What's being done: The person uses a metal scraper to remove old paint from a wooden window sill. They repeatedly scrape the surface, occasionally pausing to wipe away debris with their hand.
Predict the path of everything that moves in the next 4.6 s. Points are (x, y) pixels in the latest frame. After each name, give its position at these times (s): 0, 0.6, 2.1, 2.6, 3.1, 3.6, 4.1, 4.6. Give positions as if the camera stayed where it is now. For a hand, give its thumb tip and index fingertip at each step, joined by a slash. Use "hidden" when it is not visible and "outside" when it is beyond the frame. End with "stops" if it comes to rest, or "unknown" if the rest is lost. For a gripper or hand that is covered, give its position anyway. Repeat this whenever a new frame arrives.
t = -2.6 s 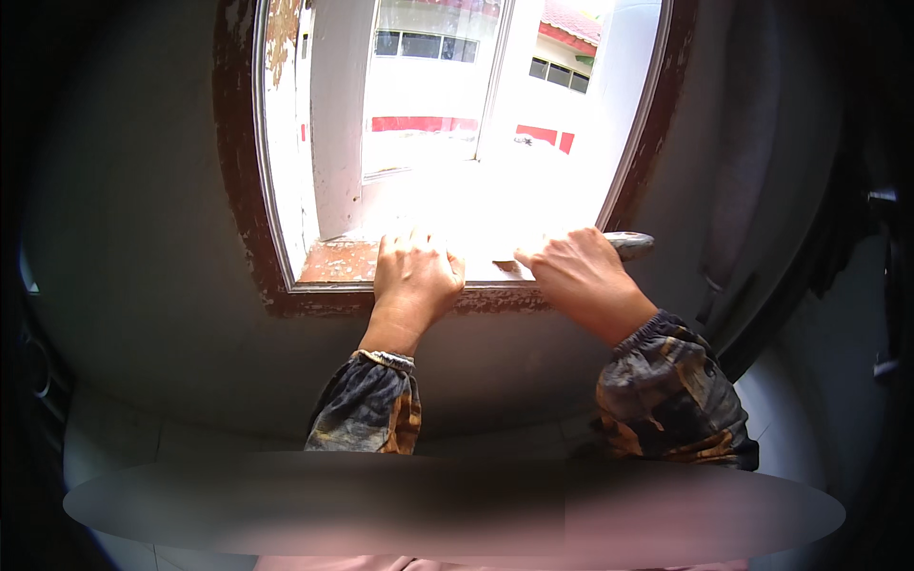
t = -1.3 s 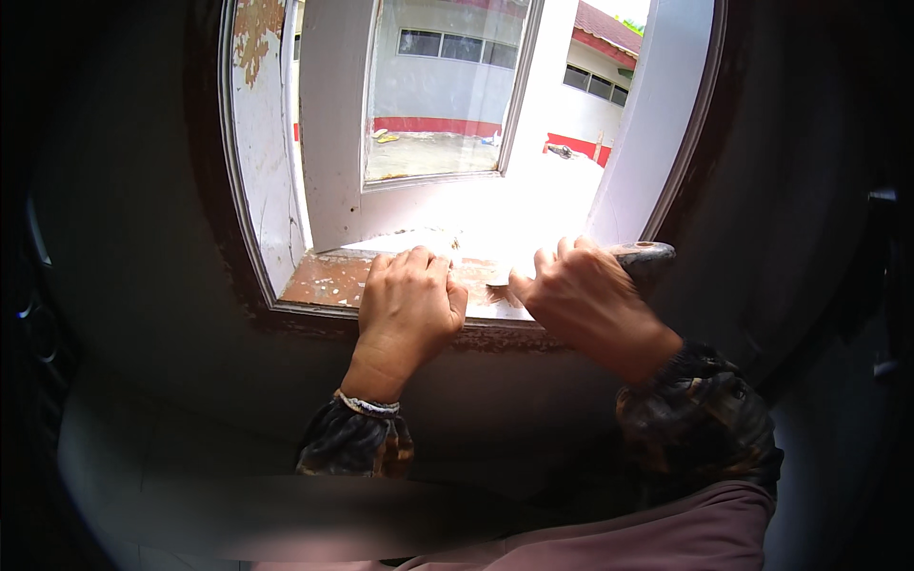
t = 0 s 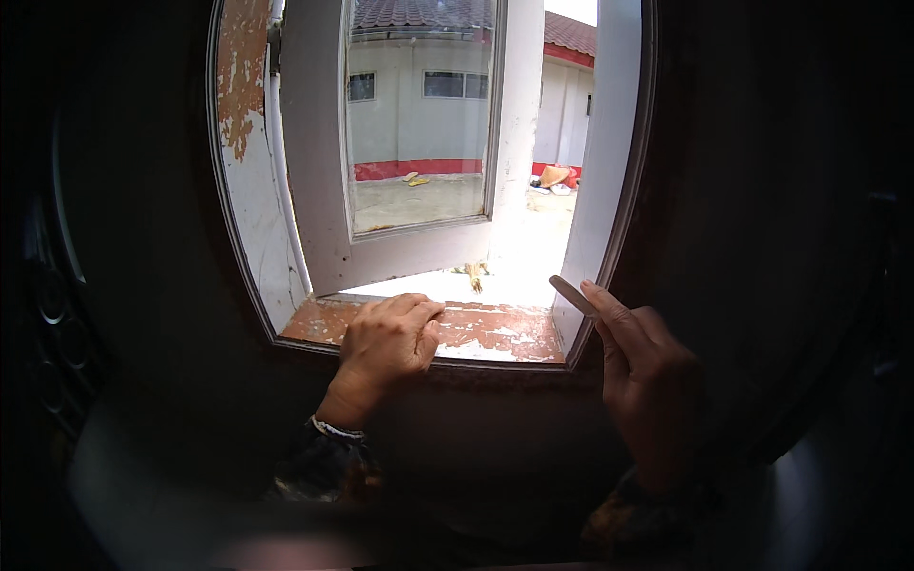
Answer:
metal paint scraper with worn handle: (597, 314) (635, 315) (506, 404) (535, 362) (550, 365) (425, 364) (385, 381) (457, 406)
left hand: (433, 327)/(437, 311) (458, 308)/(460, 268) (547, 430)/(513, 426) (547, 382)/(524, 391) (566, 375)/(545, 386) (464, 352)/(448, 368) (405, 361)/(398, 381) (501, 398)/(484, 403)
right hand: (607, 328)/(592, 289) (634, 320)/(630, 270) (405, 489)/(421, 481) (425, 381)/(442, 389) (452, 370)/(462, 369) (594, 327)/(642, 274) (512, 362)/(519, 336) (498, 534)/(496, 445)

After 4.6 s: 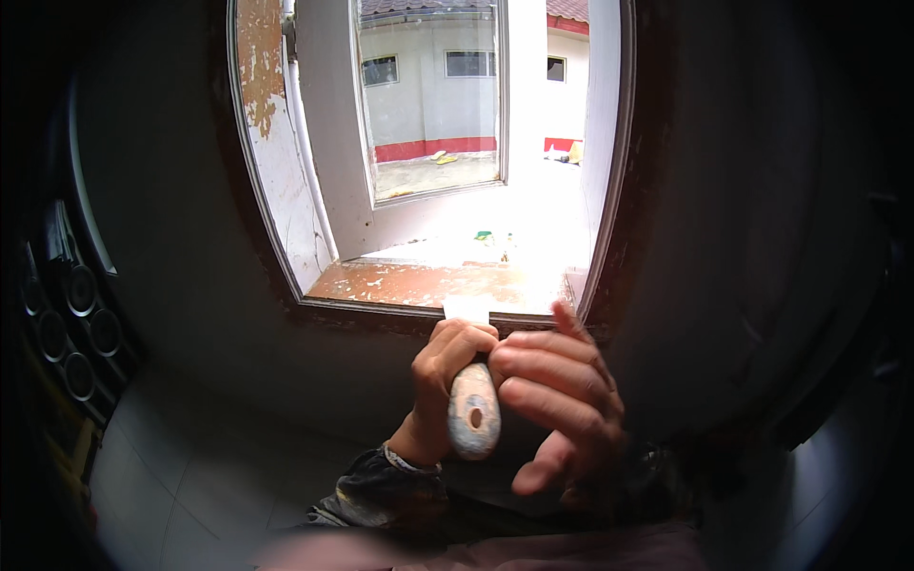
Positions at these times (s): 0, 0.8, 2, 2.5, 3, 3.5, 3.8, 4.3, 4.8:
metal paint scraper with worn handle: (470, 357) (527, 339) (512, 350) (501, 371) (556, 355) (560, 355) (560, 346) (554, 329) (550, 321)
left hand: (513, 350)/(496, 354) (604, 346)/(573, 358) (558, 366)/(549, 343) (487, 365)/(524, 361) (537, 364)/(564, 341) (536, 345)/(577, 322) (534, 328)/(577, 321) (531, 319)/(573, 308) (534, 315)/(572, 303)
right hand: (495, 477)/(495, 380) (580, 423)/(561, 410) (497, 421)/(492, 411) (461, 442)/(484, 412) (568, 417)/(577, 371) (567, 394)/(571, 357) (570, 369)/(576, 344) (566, 350)/(566, 326) (567, 338)/(566, 320)

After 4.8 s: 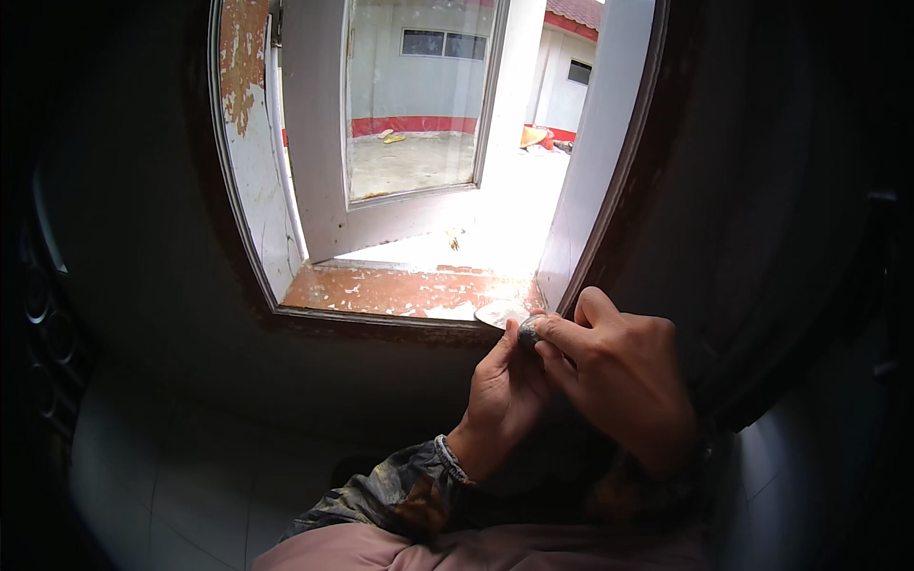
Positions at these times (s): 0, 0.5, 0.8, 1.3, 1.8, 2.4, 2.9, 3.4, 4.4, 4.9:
metal paint scraper with worn handle: (531, 331) (520, 332) (527, 339) (521, 328) (530, 335) (521, 333) (517, 337) (506, 335) (551, 321) (565, 316)
left hand: (512, 323)/(548, 312) (501, 322)/(541, 311) (502, 329)/(542, 318) (503, 316)/(544, 309) (505, 325)/(547, 316) (498, 323)/(538, 312) (489, 322)/(528, 316) (477, 320)/(511, 312) (567, 380)/(579, 318) (582, 336)/(583, 291)
right hand: (552, 351)/(551, 335) (538, 349)/(537, 335) (549, 353)/(546, 338) (544, 350)/(540, 328) (552, 349)/(549, 329) (543, 353)/(539, 335) (538, 347)/(535, 333) (526, 338)/(541, 339) (592, 336)/(581, 317) (590, 332)/(582, 312)

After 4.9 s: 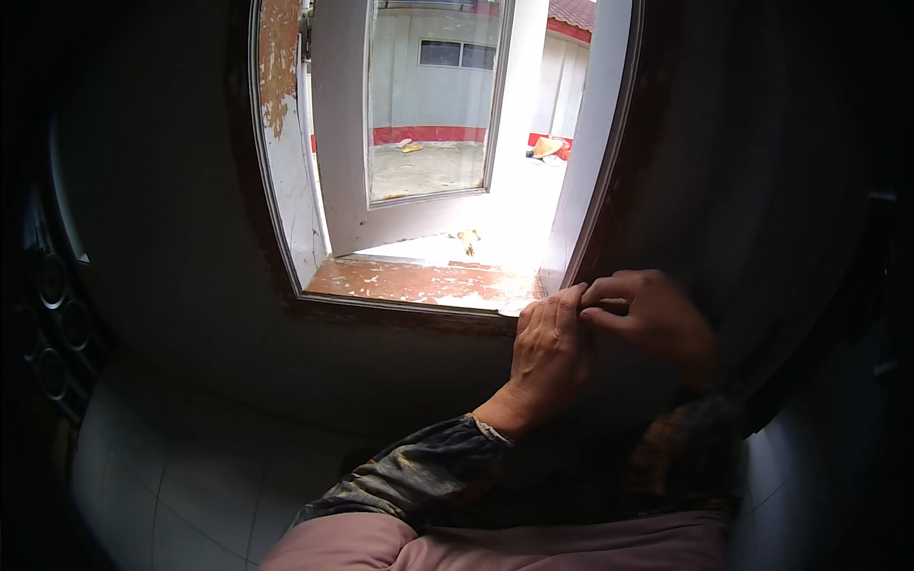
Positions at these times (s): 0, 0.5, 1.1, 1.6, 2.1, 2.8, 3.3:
right hand: (584, 319)/(578, 302) (579, 318)/(571, 301) (566, 315)/(563, 297) (580, 321)/(571, 302) (575, 322)/(565, 302) (578, 323)/(574, 305) (584, 318)/(575, 302)

